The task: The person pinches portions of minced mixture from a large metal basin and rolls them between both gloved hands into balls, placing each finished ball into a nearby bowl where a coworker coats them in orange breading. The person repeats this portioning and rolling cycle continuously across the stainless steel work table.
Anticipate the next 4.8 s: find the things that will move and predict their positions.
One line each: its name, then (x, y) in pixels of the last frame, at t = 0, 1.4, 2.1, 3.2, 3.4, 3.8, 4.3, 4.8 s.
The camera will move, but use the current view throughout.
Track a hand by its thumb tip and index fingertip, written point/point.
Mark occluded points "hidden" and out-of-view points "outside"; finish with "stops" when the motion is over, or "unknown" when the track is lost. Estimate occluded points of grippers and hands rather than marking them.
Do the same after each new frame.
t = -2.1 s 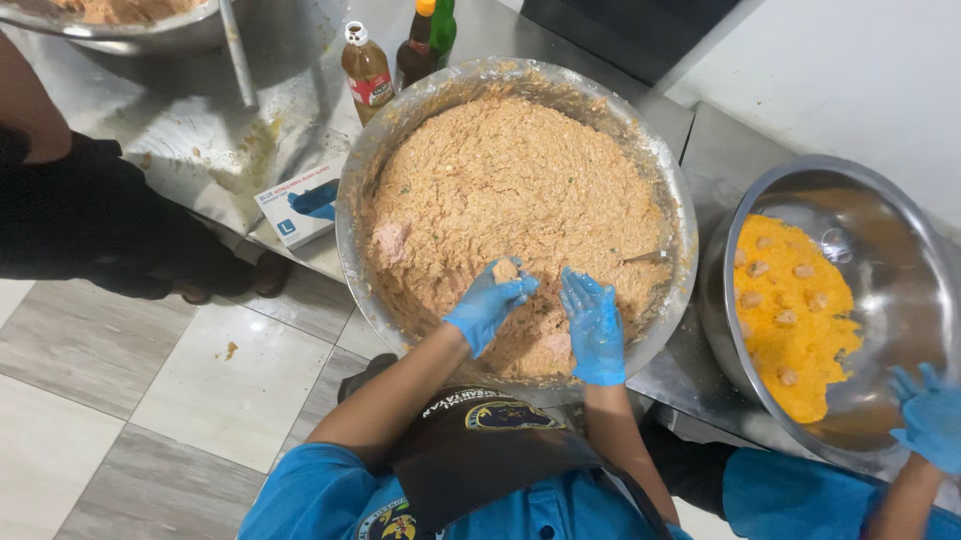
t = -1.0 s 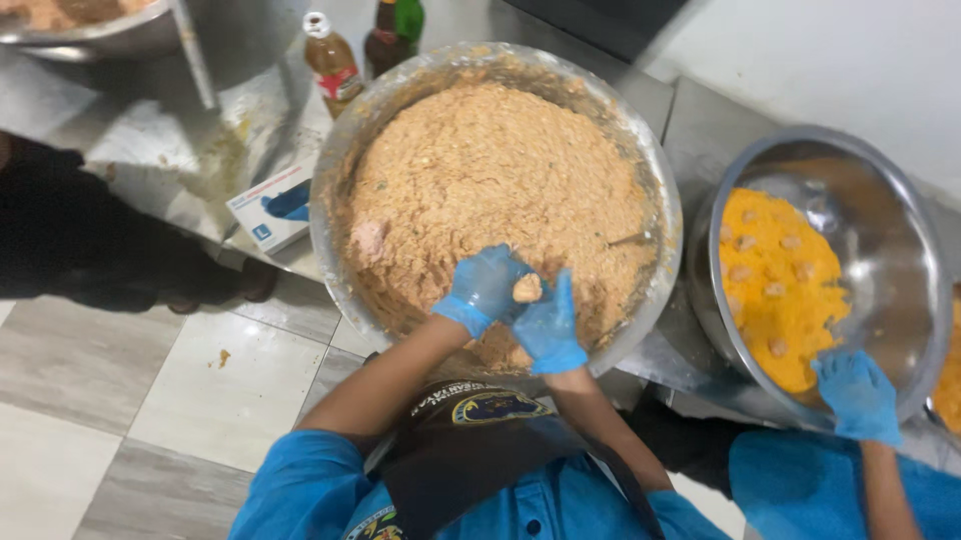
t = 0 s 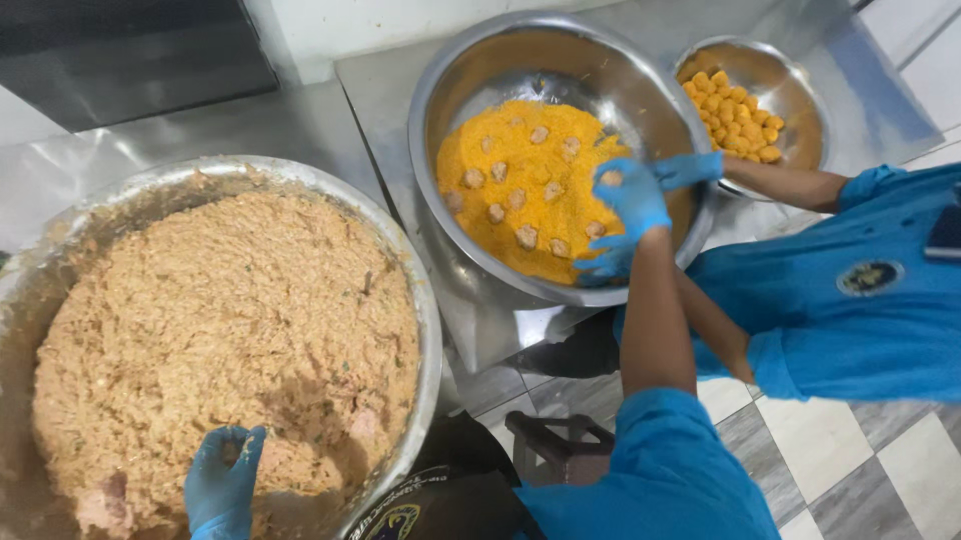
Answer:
handful of minced mixture: hidden hidden hidden hidden hidden hidden (283, 488) (222, 495)
left hand: (258, 436)/(243, 442) (250, 426)/(217, 396) (122, 528)/(117, 500) (133, 509)/(133, 493) (122, 517)/(126, 497) (124, 507)/(128, 489) (114, 533)/(130, 512) (146, 518)/(153, 499)
right hand: (589, 192)/(592, 181) (482, 247)/(471, 221) (244, 488)/(225, 485) (244, 481)/(243, 470) (234, 481)/(235, 473) (242, 494)/(243, 484) (235, 522)/(240, 506) outside/(230, 519)

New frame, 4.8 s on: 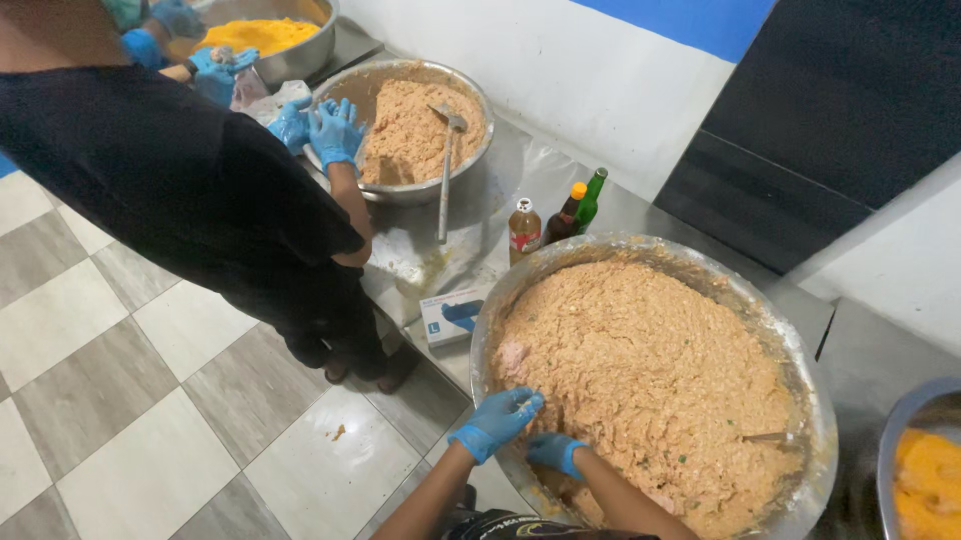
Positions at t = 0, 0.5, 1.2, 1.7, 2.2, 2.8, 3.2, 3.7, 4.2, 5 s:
handful of minced mixture: (538, 436) (572, 417) (586, 407) (608, 406) (619, 403) (623, 405) (586, 385) (600, 399) (608, 403) (631, 413)
left hand: (539, 403)/(531, 396) (562, 377)/(575, 387) (586, 364)/(600, 385) (608, 372)/(606, 366) (627, 393)/(624, 383) (623, 384)/(627, 370) (573, 356)/(591, 362) (587, 364)/(607, 371) (598, 376)/(608, 370) (612, 380)/(624, 366)
right hand: (515, 456)/(518, 451) (578, 390)/(560, 390) (621, 392)/(629, 391) (627, 384)/(612, 375) (637, 373)/(609, 361) (644, 382)/(615, 367) (646, 384)/(630, 368) (631, 399)/(625, 374) (644, 399)/(630, 370) (671, 403)/(638, 380)

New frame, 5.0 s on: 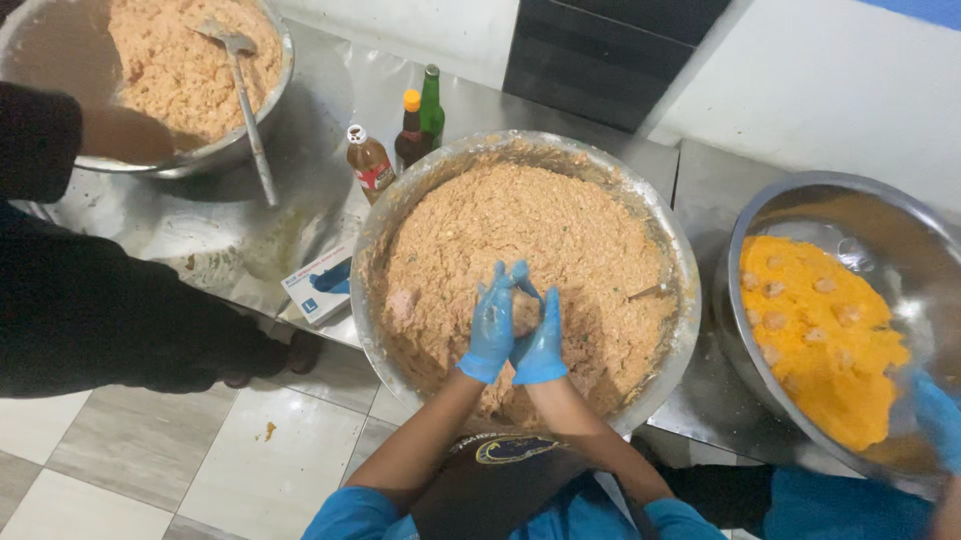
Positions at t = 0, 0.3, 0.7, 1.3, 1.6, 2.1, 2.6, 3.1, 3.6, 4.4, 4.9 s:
handful of minced mixture: (524, 312) (502, 306) (499, 308) (525, 340) (531, 347) (534, 344) (544, 347) (507, 336) (471, 327) (521, 350) (517, 345)
small ball of minced mixture: hidden hidden hidden hidden hidden hidden hidden (555, 363) (639, 358) hidden hidden
left hand: (496, 290)/(505, 271) (494, 290)/(493, 274) (521, 313)/(510, 292) (533, 325)/(534, 319) (537, 333)/(541, 321) (555, 346)/(557, 327) (568, 358)/(559, 325) (554, 354)/(550, 331) (481, 305)/(484, 296) (508, 313)/(530, 326) (520, 324)/(524, 314)
right hand: (556, 289)/(523, 278) (556, 295)/(524, 271) (562, 308)/(537, 285) (616, 319)/(581, 291) (620, 328)/(581, 303) (652, 331)/(605, 306) (636, 341)/(596, 316) (590, 342)/(555, 331) (644, 341)/(634, 332) (797, 364)/(801, 364) (831, 347)/(839, 343)

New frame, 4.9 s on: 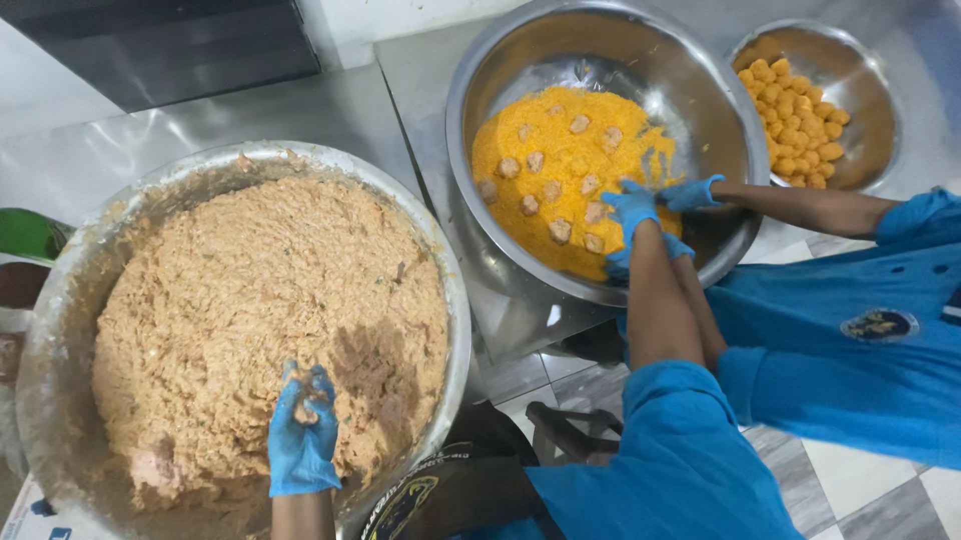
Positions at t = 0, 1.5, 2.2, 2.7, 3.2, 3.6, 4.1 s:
handful of minced mixture: (306, 405) (268, 447) (272, 443) (274, 440) (251, 464) (232, 482) (182, 500)
small ball of minced mixture: hidden hidden (335, 395) (299, 376) (328, 376) (347, 376) (320, 387)
left hand: (292, 385)/(295, 367) (297, 447)/(274, 431) (283, 419)/(278, 377) (292, 453)/(242, 386) (309, 500)/(305, 419) (246, 510)/(212, 413) (157, 507)/(145, 417)
right hand: (594, 188)/(601, 176) (340, 384)/(327, 352) (344, 358)/(319, 377) (320, 392)/(305, 372) (301, 463)/(279, 441) (339, 361)/(325, 356) (312, 378)/(302, 371)

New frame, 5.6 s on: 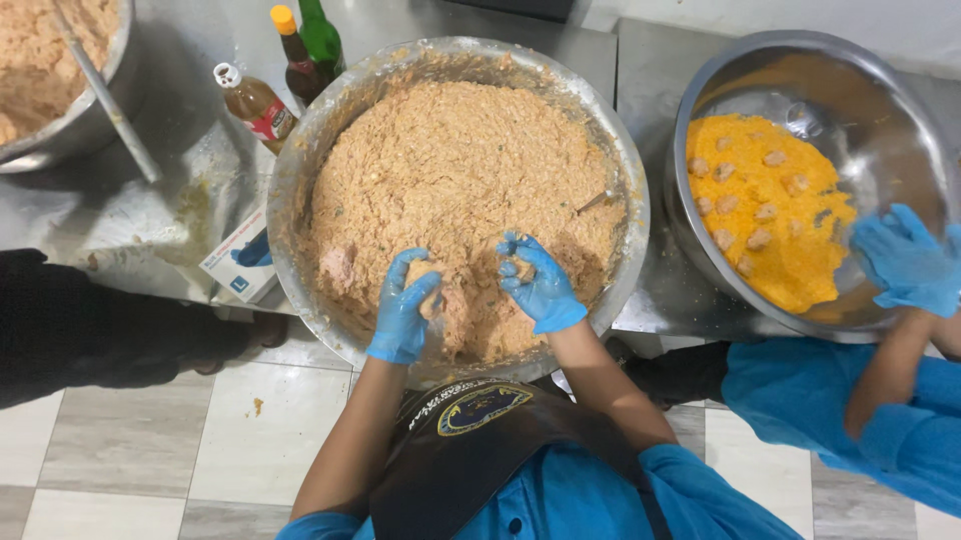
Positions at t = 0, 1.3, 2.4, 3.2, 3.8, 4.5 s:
handful of minced mixture: (423, 285) (418, 275) (487, 250) hidden hidden (425, 261)
small ball of minced mixture: (517, 267) (551, 245) (709, 167) (712, 163) (712, 163) hidden
left hand: (436, 278)/(425, 256) (410, 250)/(414, 240) (475, 225)/(484, 222) (483, 195)/(485, 193) (572, 258)/(576, 204) (404, 228)/(428, 223)
right hand: (525, 247)/(516, 240) (578, 221)/(554, 208) (740, 142)/(733, 132) (879, 78)/(871, 77) (556, 213)/(522, 220) (455, 244)/(446, 233)

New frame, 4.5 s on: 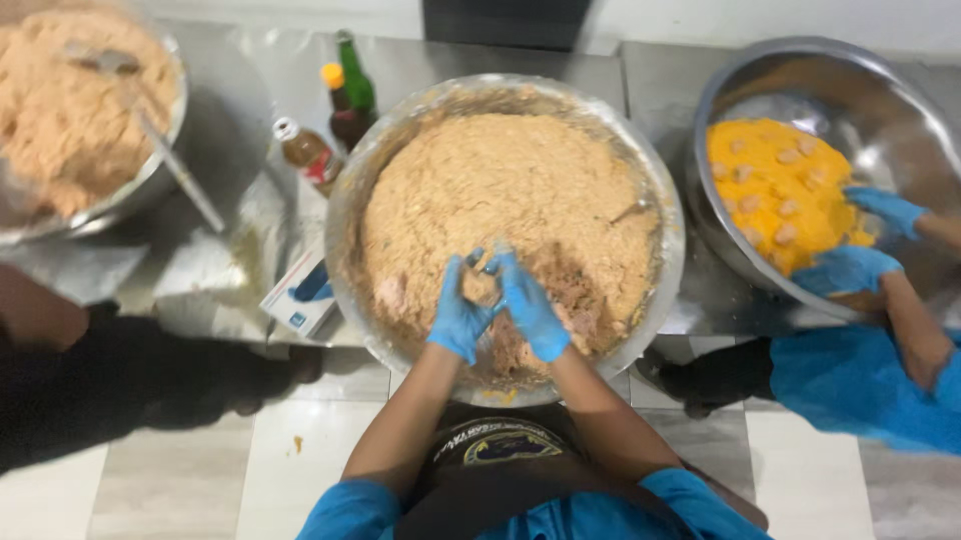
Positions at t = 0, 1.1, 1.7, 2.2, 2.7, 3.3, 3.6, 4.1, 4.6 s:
small ball of minced mixture: hidden (531, 285) (530, 289) (563, 298) (668, 282) (808, 189) (738, 140) hidden hidden
left hand: (457, 257)/(477, 250) (551, 292)/(536, 268) (557, 290)/(543, 277) (552, 293)/(547, 280) (485, 289)/(478, 285) (506, 294)/(542, 293) (515, 307)/(520, 297) (538, 289)/(528, 279) (577, 276)/(565, 267)
right hand: (509, 267)/(496, 258) (547, 311)/(533, 283) (614, 276)/(593, 251) (578, 270)/(542, 268) (653, 290)/(652, 280) (788, 196)/(786, 184) (725, 147)/(725, 131) (759, 130)/(765, 109) (758, 214)/(754, 188)

